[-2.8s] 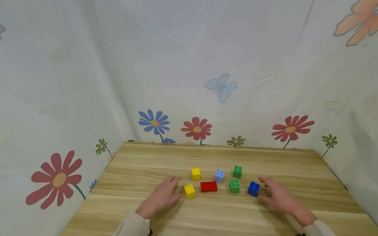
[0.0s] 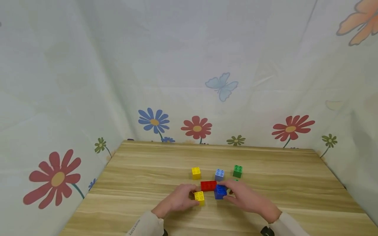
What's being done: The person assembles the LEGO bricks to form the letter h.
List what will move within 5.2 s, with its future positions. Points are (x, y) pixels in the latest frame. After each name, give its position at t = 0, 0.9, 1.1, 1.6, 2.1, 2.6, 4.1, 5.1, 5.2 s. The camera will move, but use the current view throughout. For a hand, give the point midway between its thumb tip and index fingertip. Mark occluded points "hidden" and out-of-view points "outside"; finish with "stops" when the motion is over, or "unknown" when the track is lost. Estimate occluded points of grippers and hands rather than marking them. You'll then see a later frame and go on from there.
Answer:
dark blue square brick: (220, 192) (204, 193) (202, 194) stops
right hand: (216, 189) (199, 190) (199, 191) (197, 192) stops

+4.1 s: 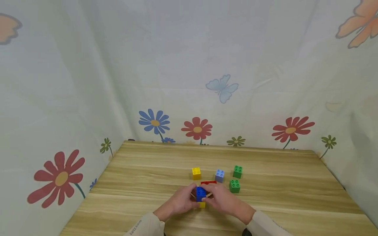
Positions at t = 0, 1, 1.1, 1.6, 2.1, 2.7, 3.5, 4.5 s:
yellow square brick: (202, 205) (202, 205) (202, 205) (202, 205) (203, 205) (186, 196) (167, 188) hidden
dark blue square brick: (201, 194) (201, 195) (201, 195) (201, 194) (201, 195) (184, 187) (165, 178) hidden
left hand: (197, 197) (197, 199) (197, 199) (196, 198) (197, 198) (182, 190) (162, 180) (183, 168)
right hand: (196, 192) (196, 193) (196, 193) (196, 193) (197, 193) (212, 185) (233, 180) (234, 182)

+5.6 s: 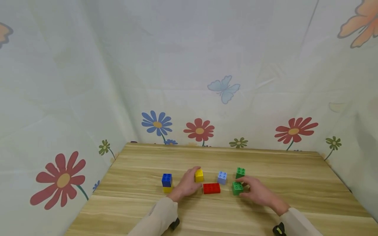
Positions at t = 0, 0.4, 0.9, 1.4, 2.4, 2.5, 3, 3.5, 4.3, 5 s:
yellow square brick: (200, 175) (199, 175) (200, 176) (202, 175) (234, 180) (236, 180) (241, 181) (244, 181) (247, 180) (246, 179)
left hand: (198, 174) (196, 173) (195, 175) (199, 174) (230, 179) (232, 179) (236, 180) (239, 179) stops
right hand: (232, 186) (231, 185) (232, 186) (233, 187) (236, 188) (235, 188) (238, 187) (240, 187) stops

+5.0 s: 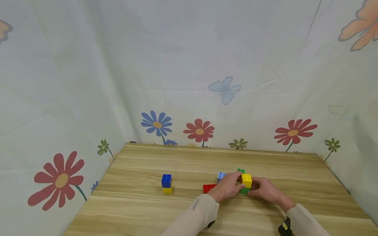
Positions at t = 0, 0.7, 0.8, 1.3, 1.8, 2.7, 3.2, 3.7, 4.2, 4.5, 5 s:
left hand: (240, 180) (242, 179) (242, 179) (242, 179) (242, 179) (241, 179) (241, 179) (230, 179) (206, 182) (186, 179) (170, 175)
right hand: (240, 186) (240, 186) (240, 186) (240, 186) (241, 186) (241, 186) (241, 186) (244, 184) (248, 186) (242, 192) (223, 194)

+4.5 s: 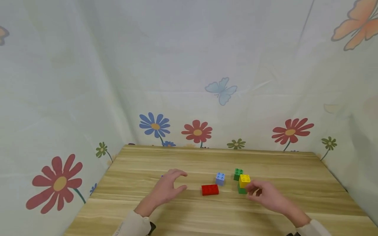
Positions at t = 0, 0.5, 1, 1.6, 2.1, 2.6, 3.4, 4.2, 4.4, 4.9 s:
yellow square brick: (166, 191) (166, 191) (166, 191) (167, 192) (168, 192) (171, 193) (185, 199) (198, 202) (201, 202) (205, 204)
dark blue square brick: (165, 182) (165, 182) (165, 182) (165, 182) (166, 181) (169, 183) (184, 189) (197, 191) (200, 192) (205, 193)
red rectangular brick: (210, 190) (210, 190) (210, 190) (208, 189) (207, 190) (207, 192) (212, 192) (218, 189) (218, 189) (215, 188)
left hand: (184, 179) (168, 176) (166, 177) (166, 179) (167, 180) (170, 182) (184, 187) (196, 191) (198, 192) (203, 193)
right hand: (239, 191) (221, 194) (211, 190) (205, 189) (203, 189) (203, 191) (206, 191) (211, 187) (211, 186) (209, 185)

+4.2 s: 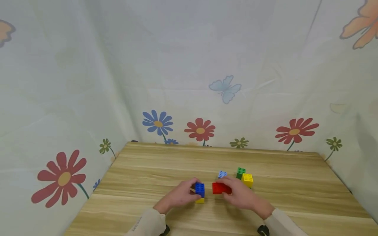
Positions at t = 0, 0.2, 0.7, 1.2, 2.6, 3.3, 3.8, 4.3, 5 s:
yellow square brick: (200, 200) (203, 201) (207, 202) (209, 203) stops
dark blue square brick: (200, 189) (202, 190) (207, 191) (208, 194) stops
left hand: (198, 189) (200, 190) (205, 191) stops
right hand: (214, 186) (213, 185) (211, 184) (208, 185) (206, 188) stops

